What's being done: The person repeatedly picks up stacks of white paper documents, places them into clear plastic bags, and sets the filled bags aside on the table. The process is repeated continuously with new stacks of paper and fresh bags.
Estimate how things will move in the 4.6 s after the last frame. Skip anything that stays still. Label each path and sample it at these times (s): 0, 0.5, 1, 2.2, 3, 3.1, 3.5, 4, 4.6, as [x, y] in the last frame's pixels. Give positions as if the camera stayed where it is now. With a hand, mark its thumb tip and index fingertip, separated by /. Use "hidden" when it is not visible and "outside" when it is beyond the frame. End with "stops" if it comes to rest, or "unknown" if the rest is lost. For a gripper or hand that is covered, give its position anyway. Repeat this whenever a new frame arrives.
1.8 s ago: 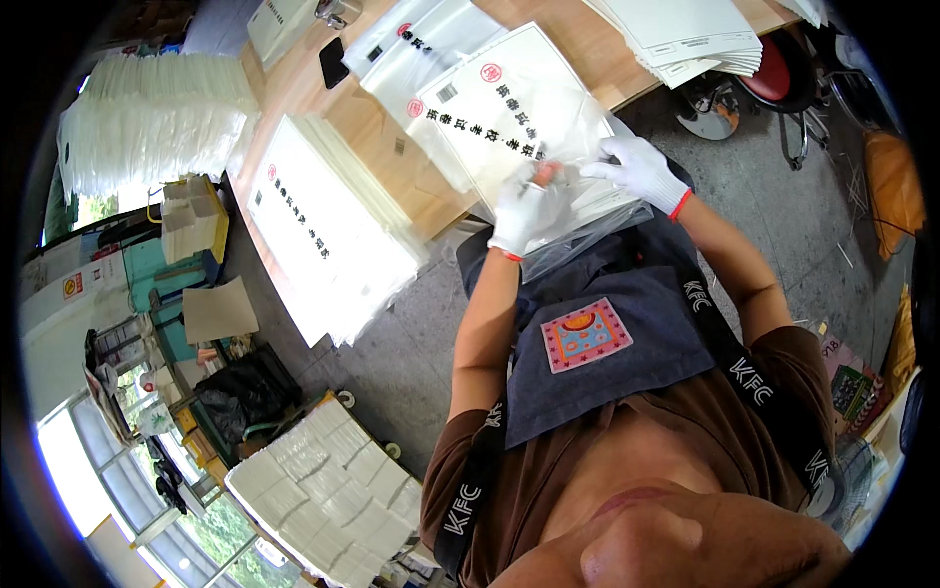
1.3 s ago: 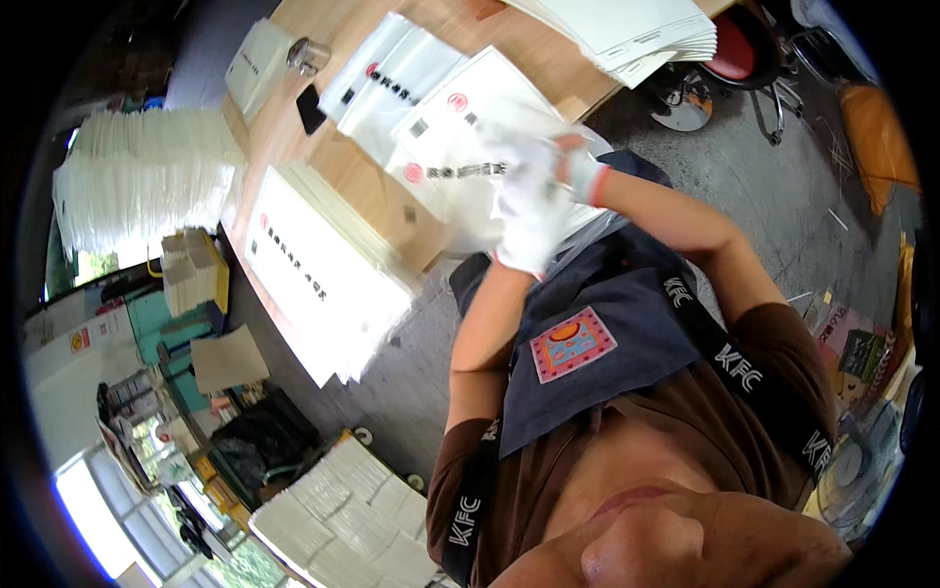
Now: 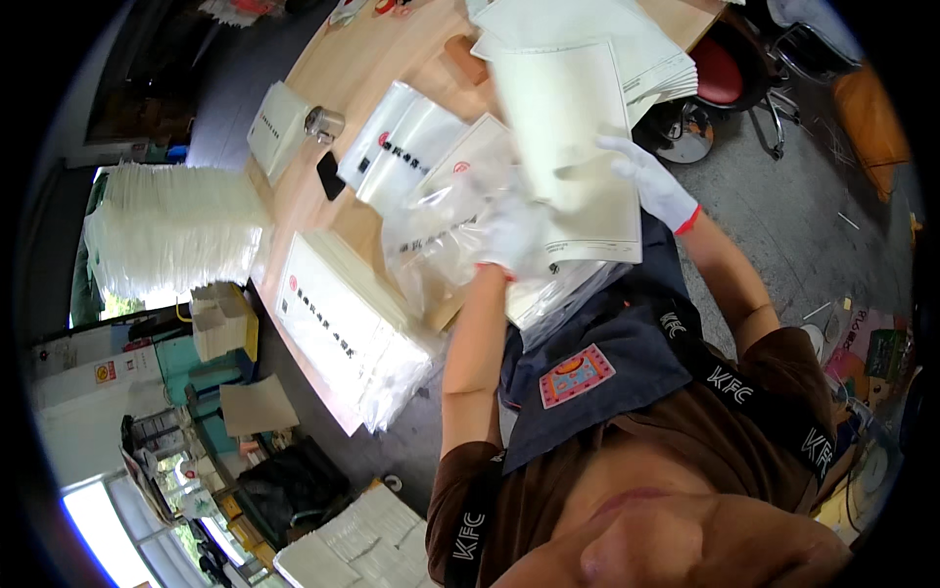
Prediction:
clear printed plastic bag: [448, 235] [431, 252] [438, 204] [516, 261] [504, 221] [500, 224] [498, 227] [494, 228] [510, 236]
stack of white paper sheets: [568, 147] [484, 190] [518, 229] [515, 262] [499, 218] [496, 218] [493, 220] [489, 223] [506, 231]
left hand: [558, 205]/[530, 160] [371, 231]/[372, 193] [531, 281]/[533, 258] [533, 376]/[525, 378] [528, 314]/[530, 303] [510, 310]/[512, 295] [495, 316]/[488, 303] [497, 315]/[476, 307] [512, 327]/[487, 315]
right hand: [615, 164]/[597, 145] [599, 209]/[600, 189] [535, 205]/[529, 202] [643, 303]/[653, 302] [601, 225]/[595, 232] [598, 245]/[589, 243] [598, 237]/[594, 207] [587, 245]/[591, 222] [605, 254]/[615, 239]

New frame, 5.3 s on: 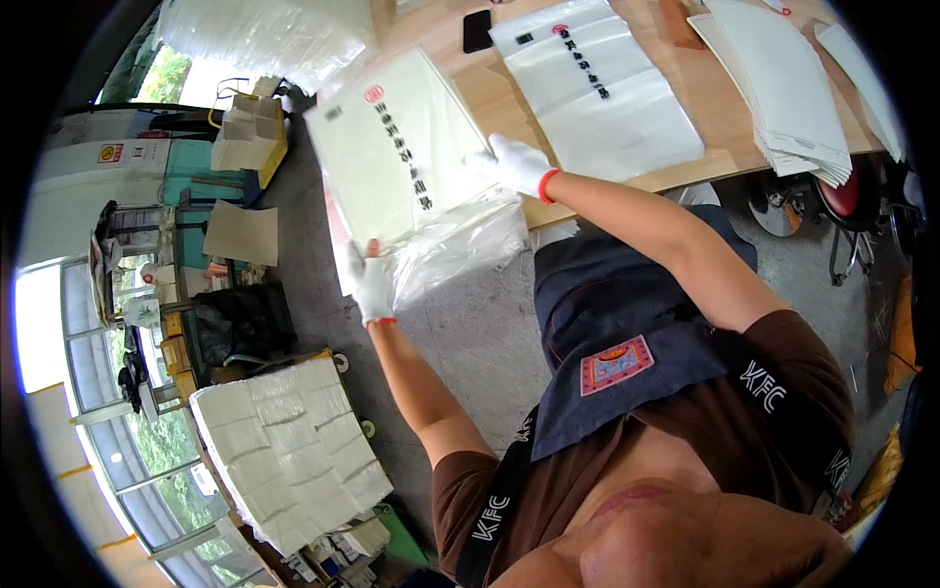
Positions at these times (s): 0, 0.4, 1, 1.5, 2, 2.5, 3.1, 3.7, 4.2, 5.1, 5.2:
clear printed plastic bag: [402, 159] [424, 168] stops
stack of white paper sheets: [399, 151] [423, 163] stops
clear printed plastic bag: [595, 91] [595, 91] [601, 91] [598, 94] [654, 103] [639, 86] [639, 90] [639, 128] [583, 101] [600, 117] [600, 130]
stack of white paper sheets: hidden hidden [793, 87] [793, 87] [793, 87] [790, 81] [757, 146] [740, 130] [659, 171] [666, 167] [655, 171]
left hand: [380, 252]/[368, 240] [414, 232]/[386, 210] [625, 145]/[615, 141] [598, 88]/[595, 80] [708, 165]/[730, 153] [669, 132]/[671, 124] [695, 145]/[693, 145] [620, 88]/[633, 75] [618, 179]/[638, 148] [666, 176]/[673, 161] [664, 198]/[671, 181]
right hand: [472, 166]/[498, 162] [540, 272]/[539, 239] [642, 227]/[638, 219] [621, 115]/[619, 122] [644, 119]/[638, 118] [757, 147]/[755, 130] [771, 190]/[776, 171] [759, 207]/[764, 198] [718, 209]/[721, 196] [664, 223]/[666, 186] [680, 208]/[681, 173]

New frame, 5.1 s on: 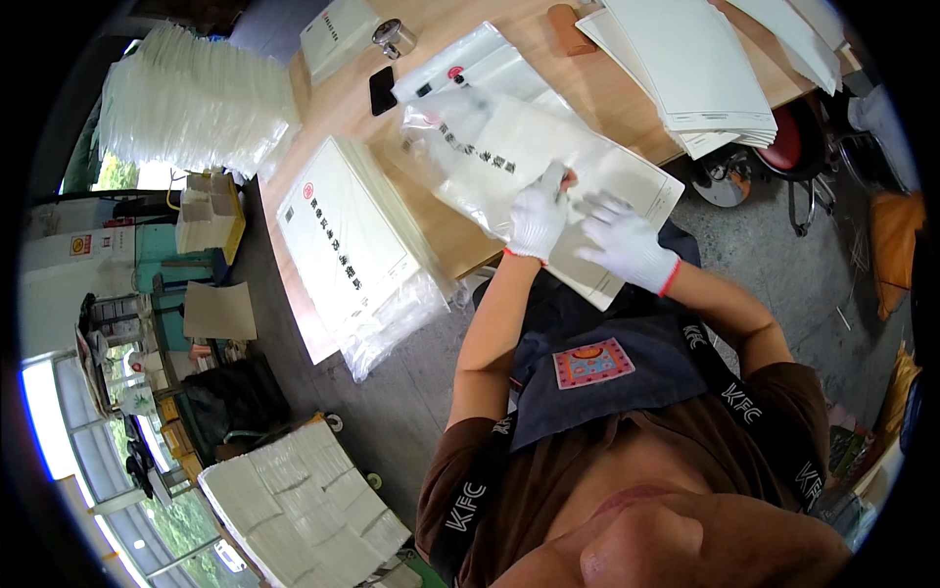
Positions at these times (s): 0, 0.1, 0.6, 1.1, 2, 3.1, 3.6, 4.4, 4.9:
clear printed plastic bag: [492, 159] [496, 171] [531, 189] [547, 208] [331, 234] [339, 245] stops
stack of white paper sheets: [566, 191] [554, 199] [550, 232] [548, 209] [324, 229] [337, 241] stops
clear printed plastic bag: [485, 85] [485, 85] [485, 85] [485, 85] [485, 85] [512, 121] [519, 117] [510, 129] [553, 106]
left hand: [574, 197]/[579, 179] [579, 218]/[583, 199] [513, 288]/[508, 292] [535, 315]/[534, 316] [330, 325]/[308, 313] [526, 169]/[522, 167] [531, 170]/[524, 168] [495, 109]/[491, 96] [565, 171]/[571, 161]
right hand: [582, 242]/[578, 206] [595, 224]/[589, 190] [627, 225]/[631, 220] [644, 275]/[655, 280] [421, 238]/[431, 238] [558, 180]/[550, 187] [555, 188]/[546, 191] [561, 155]/[568, 162] [596, 174]/[594, 162]

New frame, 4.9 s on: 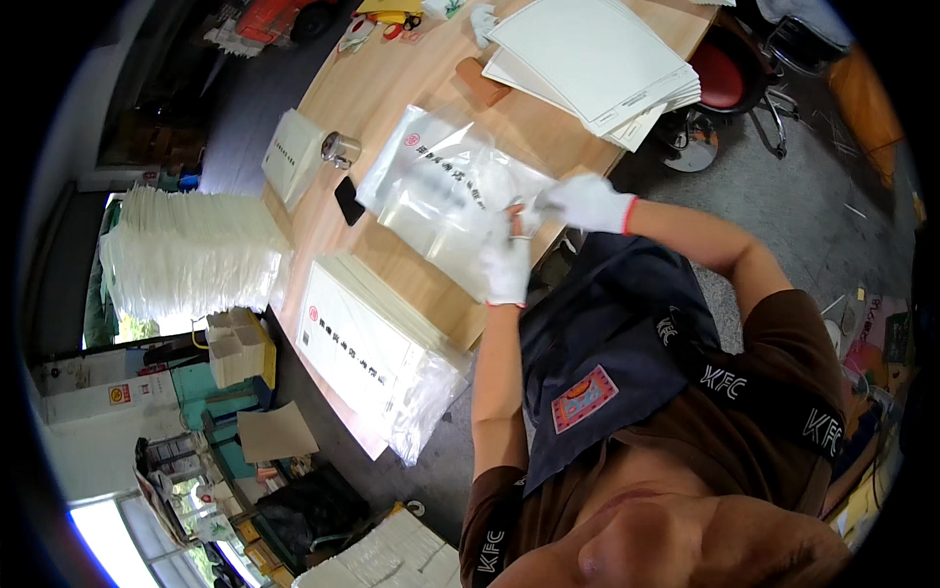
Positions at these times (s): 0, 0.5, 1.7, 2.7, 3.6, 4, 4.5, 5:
clear printed plastic bag: [463, 184] [476, 185] [445, 262] [451, 233] [522, 284] [498, 257] [515, 276] [348, 366]
stack of white paper sheets: [590, 59] [588, 67] [541, 226] [507, 221] [525, 280] [498, 250] [516, 270] [346, 360]
left hand: [519, 220]/[522, 209] [554, 154]/[561, 149] [424, 258]/[418, 234] [575, 244]/[585, 215] [549, 383]/[547, 386] [541, 369]/[538, 364] [523, 341]/[494, 323] [367, 419]/[350, 413]
right hand: [549, 210]/[545, 198] [600, 158]/[597, 144] [619, 230]/[621, 219] [528, 236]/[514, 224] [661, 302]/[672, 299] [633, 261]/[646, 258] [605, 253]/[600, 248] [397, 351]/[407, 316]

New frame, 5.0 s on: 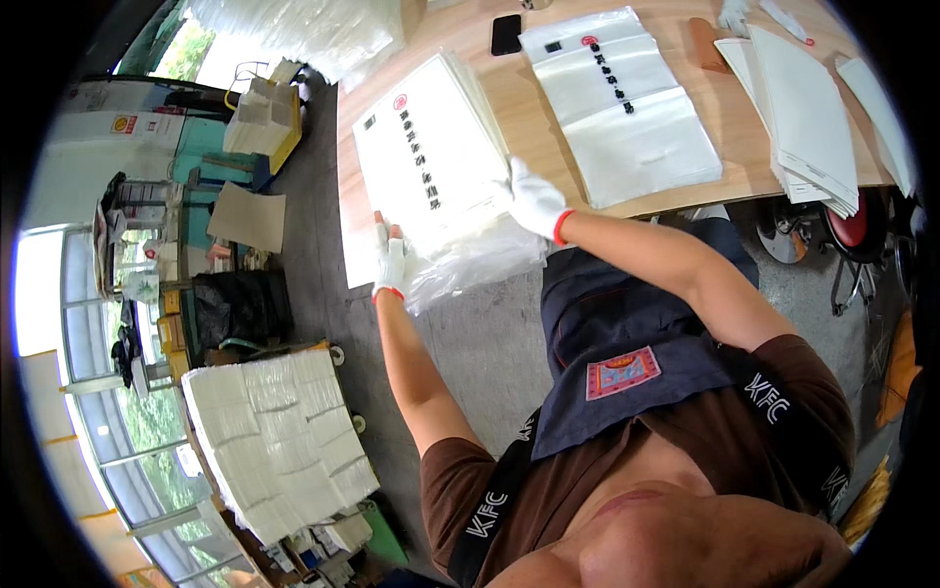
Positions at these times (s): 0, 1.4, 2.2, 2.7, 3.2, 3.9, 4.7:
clear printed plastic bag: [621, 107] [656, 104] [723, 115] [696, 114] [698, 114] [683, 139] [653, 125]
stack of white paper sheets: hidden [818, 126] [818, 126] [823, 122] [771, 179] [715, 175] [685, 187]
left hand: [387, 233]/[372, 217] [640, 129]/[633, 133] [727, 194]/[738, 190] [730, 149]/[733, 144] [722, 173]/[720, 166] [661, 136]/[668, 97] [698, 195]/[710, 186]
right hand: [486, 184]/[512, 161] [653, 138]/[644, 146] [682, 170]/[679, 161] [786, 166]/[788, 158] [798, 219]/[792, 203] [751, 236]/[756, 225] [691, 223]/[700, 197]

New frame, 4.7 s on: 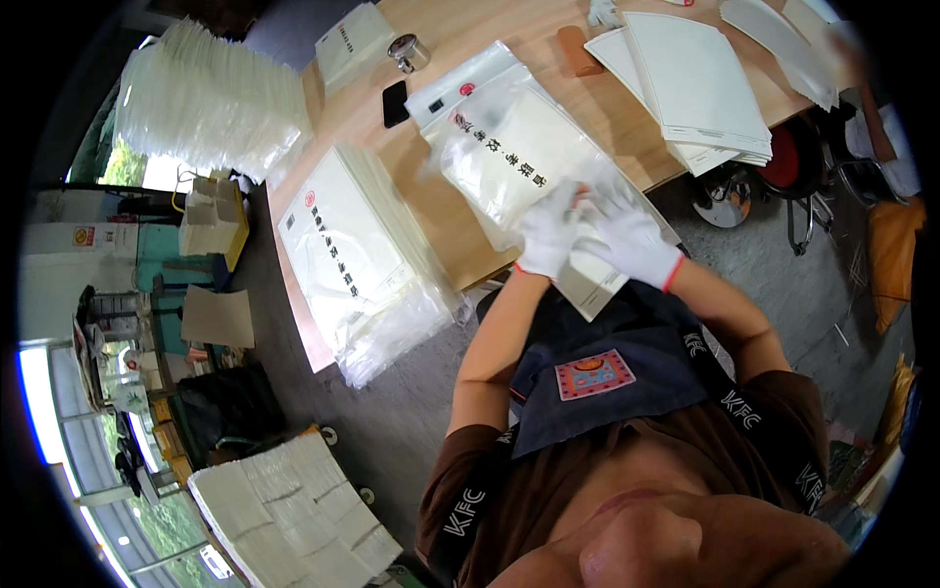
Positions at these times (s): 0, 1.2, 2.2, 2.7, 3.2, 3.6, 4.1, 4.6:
clear printed plastic bag: [514, 165] [554, 236] [551, 237] [328, 244] [339, 243] stops
stack of white paper sheets: [573, 206] [552, 232] [548, 231] [325, 238] [337, 239] stops
clear printed plastic bag: [477, 91] [477, 91] [477, 91] [477, 91] [477, 91] [517, 140] [513, 140] [561, 156]
left hand: [585, 210]/[594, 197] [521, 342]/[514, 345] [513, 284]/[502, 257] [305, 309]/[300, 300] [417, 239]/[392, 218] [547, 179]/[542, 181] [498, 127]/[502, 121] [638, 205]/[649, 196]
right hand: [594, 236]/[597, 208] [657, 300]/[667, 300] [668, 279]/[658, 288] [397, 229]/[418, 234] [508, 319]/[512, 297] [570, 275]/[571, 272] [545, 168]/[552, 175] [542, 170]/[539, 153]

